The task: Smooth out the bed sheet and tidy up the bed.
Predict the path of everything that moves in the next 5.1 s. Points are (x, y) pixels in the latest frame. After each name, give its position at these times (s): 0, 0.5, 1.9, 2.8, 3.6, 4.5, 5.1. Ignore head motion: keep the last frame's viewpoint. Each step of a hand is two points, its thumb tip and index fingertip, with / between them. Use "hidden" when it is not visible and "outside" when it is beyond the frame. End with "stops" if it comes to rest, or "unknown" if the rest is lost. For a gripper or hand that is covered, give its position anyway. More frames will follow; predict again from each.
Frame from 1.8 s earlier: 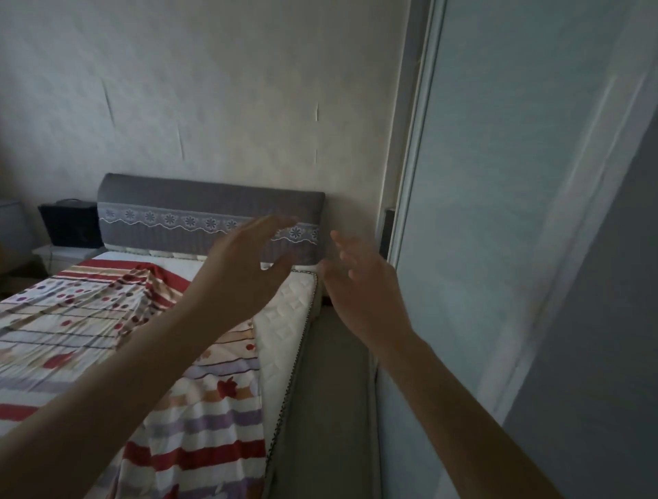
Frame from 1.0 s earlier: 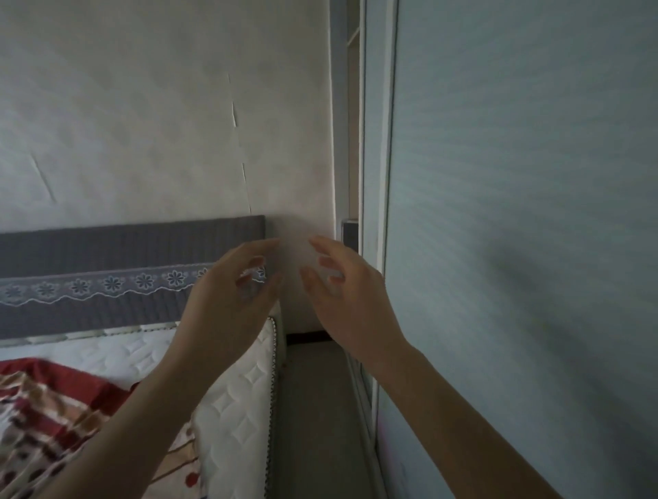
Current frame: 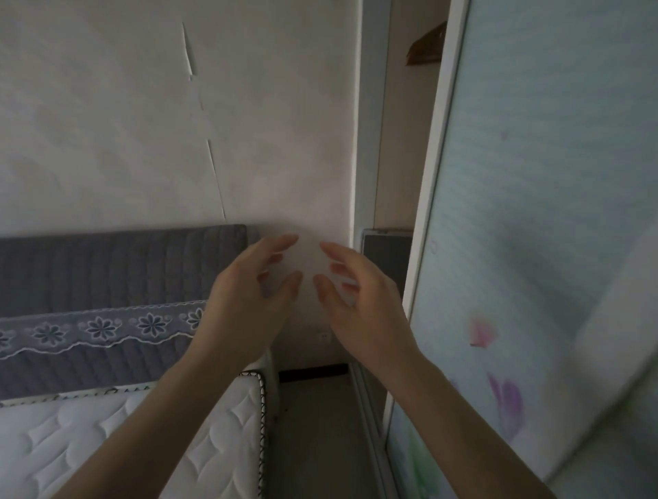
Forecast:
left hand: (297, 275)/(301, 240) (288, 205)/(288, 186) (92, 245)/(76, 234) outside outside outside outside
right hand: (316, 277)/(323, 242) (304, 210)/(307, 196) (110, 248)/(97, 243) outside outside outside outside

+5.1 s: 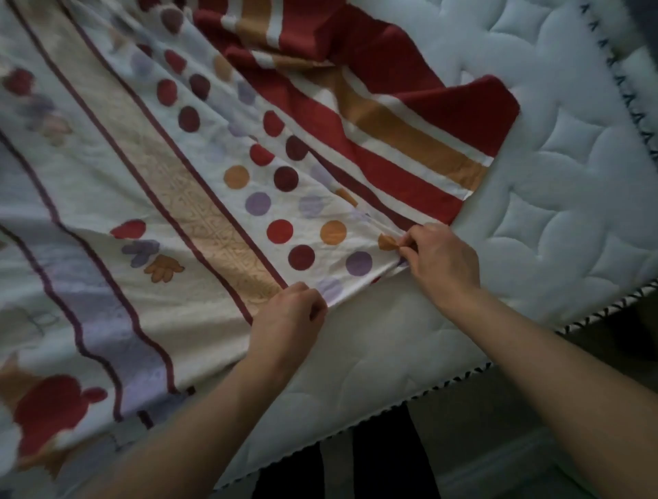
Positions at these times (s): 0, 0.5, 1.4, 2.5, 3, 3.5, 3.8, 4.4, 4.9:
patterned bed sheet with red stripes and dots: (195, 216) (263, 250) (395, 359) (422, 252) (422, 252) (422, 252) (414, 232) (491, 257) outside
left hand: (324, 301)/(326, 308) (373, 359)/(373, 366) (459, 497)/outside (464, 433)/(467, 423) (518, 310)/(521, 303) (517, 210)/(530, 195) (474, 181)/(493, 166) (561, 175)/(558, 178) outside
right hand: (400, 243)/(406, 243) (456, 298)/(459, 302) (542, 439)/(542, 435) (549, 419)/(554, 411) (571, 348)/(571, 339) (542, 263)/(546, 252) (511, 249)/(524, 239) (581, 255)/(580, 257) outside

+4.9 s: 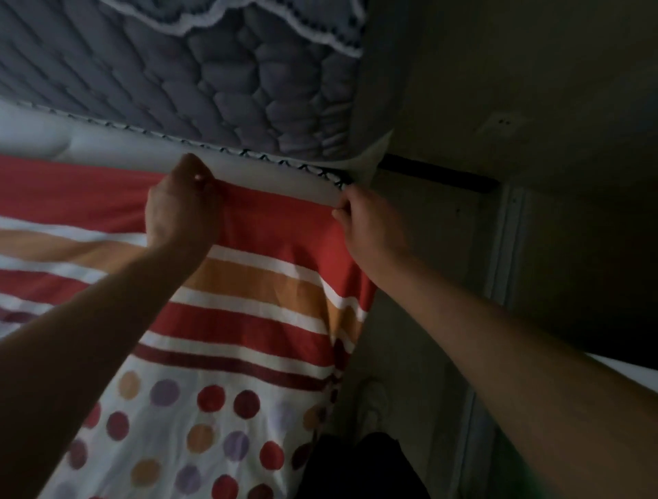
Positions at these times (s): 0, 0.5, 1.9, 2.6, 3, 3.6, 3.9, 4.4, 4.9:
patterned bed sheet with red stripes and dots: (206, 340) (243, 284) (248, 282) (270, 276) (201, 349) (201, 349) (201, 349) (54, 291) (61, 277)
left hand: (203, 185)/(216, 177) (243, 168)/(250, 154) (291, 182)/(290, 188) (283, 182)/(278, 162) (187, 195)/(180, 181) outside outside (21, 166)/(23, 141) (14, 150)/(25, 146)
right hand: (336, 210)/(340, 202) (354, 180)/(357, 181) (359, 184)/(360, 188) (350, 185)/(361, 187) (254, 195)/(266, 195) (92, 190)/(100, 188) (90, 164)/(98, 158) (114, 159)/(124, 144) (107, 145)/(115, 148)

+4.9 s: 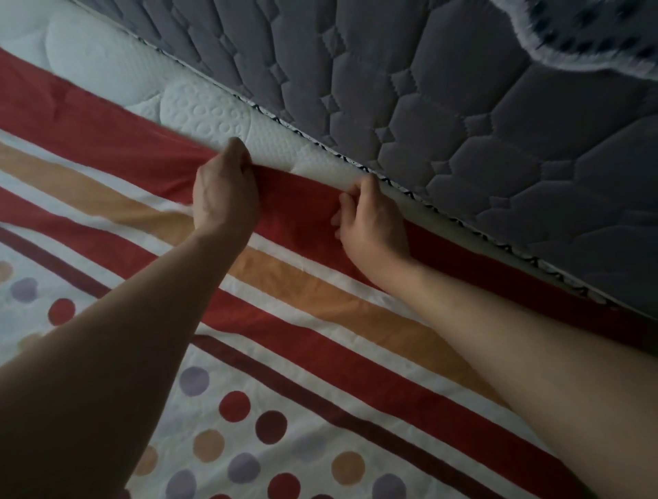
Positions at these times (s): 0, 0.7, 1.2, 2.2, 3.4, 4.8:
patterned bed sheet with red stripes and dots: (257, 350) (280, 344) (278, 335) (303, 403) (315, 461) outside
left hand: (236, 171)/(247, 167) (298, 174)/(292, 136) (327, 183)/(294, 135) (379, 310)/(369, 249) (463, 455)/(446, 381) outside
right hand: (342, 193)/(349, 197) (345, 210)/(342, 171) (324, 222)/(351, 165) (422, 297)/(426, 254) (523, 398)/(548, 349) outside

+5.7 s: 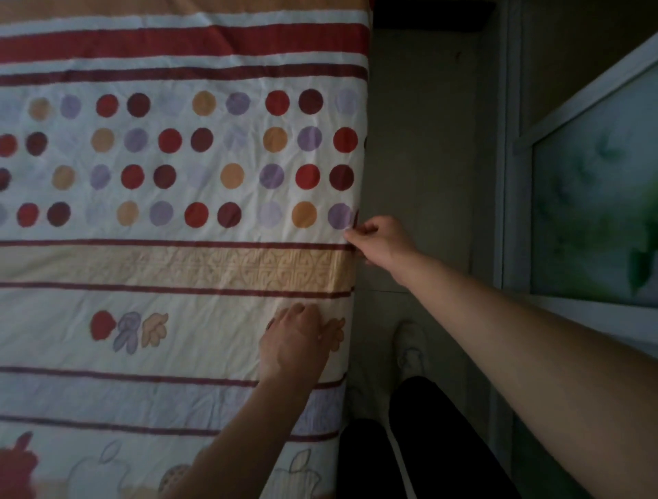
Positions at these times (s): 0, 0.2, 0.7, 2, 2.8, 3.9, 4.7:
patterned bed sheet with red stripes and dots: (175, 257) (163, 289) (182, 381) outside outside outside outside
left hand: (338, 315)/(320, 327) (337, 368)/(316, 355) (336, 374)/(338, 376) outside outside outside outside
right hand: (341, 229)/(351, 237) (333, 268)/(345, 272) (357, 274)/(361, 283) (343, 457)/(351, 465) outside outside outside

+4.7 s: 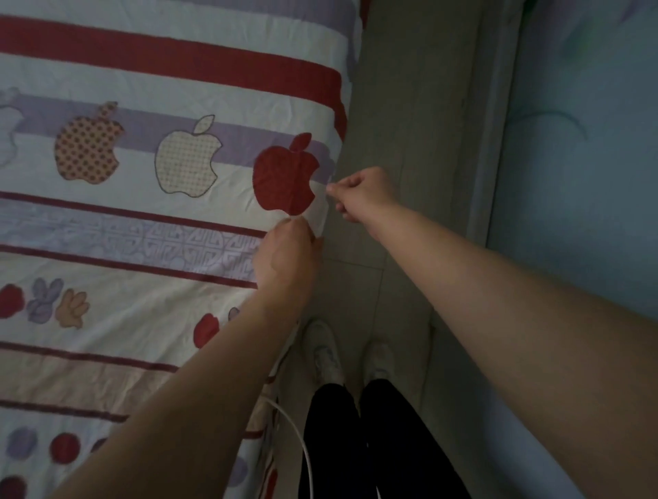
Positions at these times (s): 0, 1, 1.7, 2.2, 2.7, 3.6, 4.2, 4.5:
patterned bed sheet with red stripes and dots: (154, 226) (99, 390) (59, 494) outside outside outside outside outside
left hand: (314, 233)/(306, 235) (279, 376)/(277, 373) (247, 486)/(242, 489) outside outside outside outside outside
right hand: (324, 187)/(335, 191) (287, 324)/(295, 337) (231, 461)/(265, 422) (248, 468)/(263, 483) outside outside outside outside

